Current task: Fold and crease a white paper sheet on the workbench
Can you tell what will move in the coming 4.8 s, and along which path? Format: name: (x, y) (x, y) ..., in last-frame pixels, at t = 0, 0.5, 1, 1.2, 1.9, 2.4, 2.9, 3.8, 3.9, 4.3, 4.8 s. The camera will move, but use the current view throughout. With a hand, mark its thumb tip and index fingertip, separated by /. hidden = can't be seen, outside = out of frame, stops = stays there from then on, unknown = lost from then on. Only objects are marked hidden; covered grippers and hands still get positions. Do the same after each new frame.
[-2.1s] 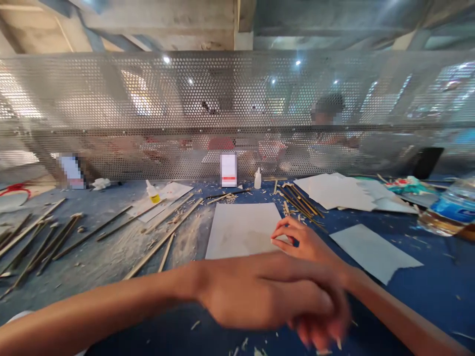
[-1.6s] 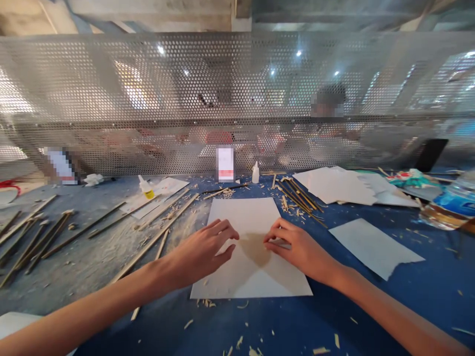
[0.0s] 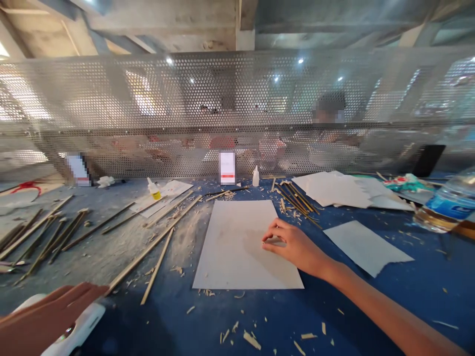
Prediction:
small bamboo piece: (264, 243) (264, 243) (265, 242) (265, 240) (263, 243) (263, 240) (263, 242) (259, 252) (258, 257) (258, 251) (259, 247)
right hand: (264, 245)/(264, 245) (265, 245)/(264, 245) (264, 243)/(264, 243) (265, 242)/(265, 241) (262, 244)/(263, 244) (262, 242)/(265, 243) (261, 243)/(266, 246) (258, 256)/(262, 256) (258, 257)/(262, 257) (257, 252)/(261, 254) (260, 249)/(263, 254)

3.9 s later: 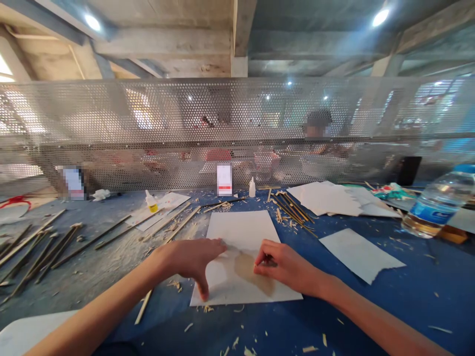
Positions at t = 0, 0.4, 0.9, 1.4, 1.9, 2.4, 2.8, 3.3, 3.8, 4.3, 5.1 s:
small bamboo piece: (256, 267) (256, 261) (257, 257) (257, 264) (256, 268) (256, 266) (259, 256) (258, 260) (257, 268) (259, 262) (260, 258)
right hand: (256, 267)/(260, 267) (255, 262)/(259, 264) (258, 259)/(261, 264) (257, 263)/(261, 269) (258, 264)/(261, 270) (257, 262)/(262, 268) (259, 258)/(263, 263) (258, 259)/(262, 265) (258, 264)/(261, 270) (260, 260)/(264, 265) (260, 259)/(263, 264)

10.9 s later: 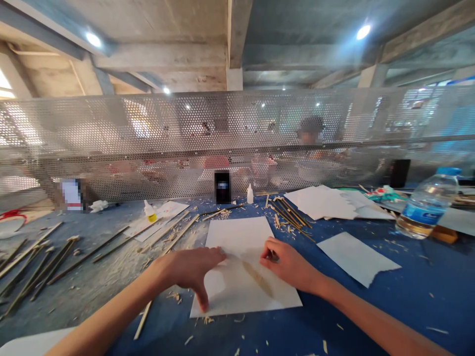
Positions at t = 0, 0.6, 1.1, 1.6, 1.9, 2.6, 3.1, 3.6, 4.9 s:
small bamboo piece: (262, 260) (262, 260) (262, 258) (260, 261) (260, 265) (261, 261) (259, 272) (261, 275) (259, 263)

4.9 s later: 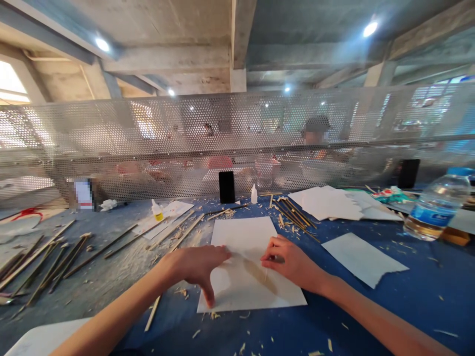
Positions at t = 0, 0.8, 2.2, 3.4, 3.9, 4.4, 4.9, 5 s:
small bamboo piece: (263, 262) (262, 264) (264, 270) (265, 266) (263, 264) (266, 270) (265, 264) (268, 271)

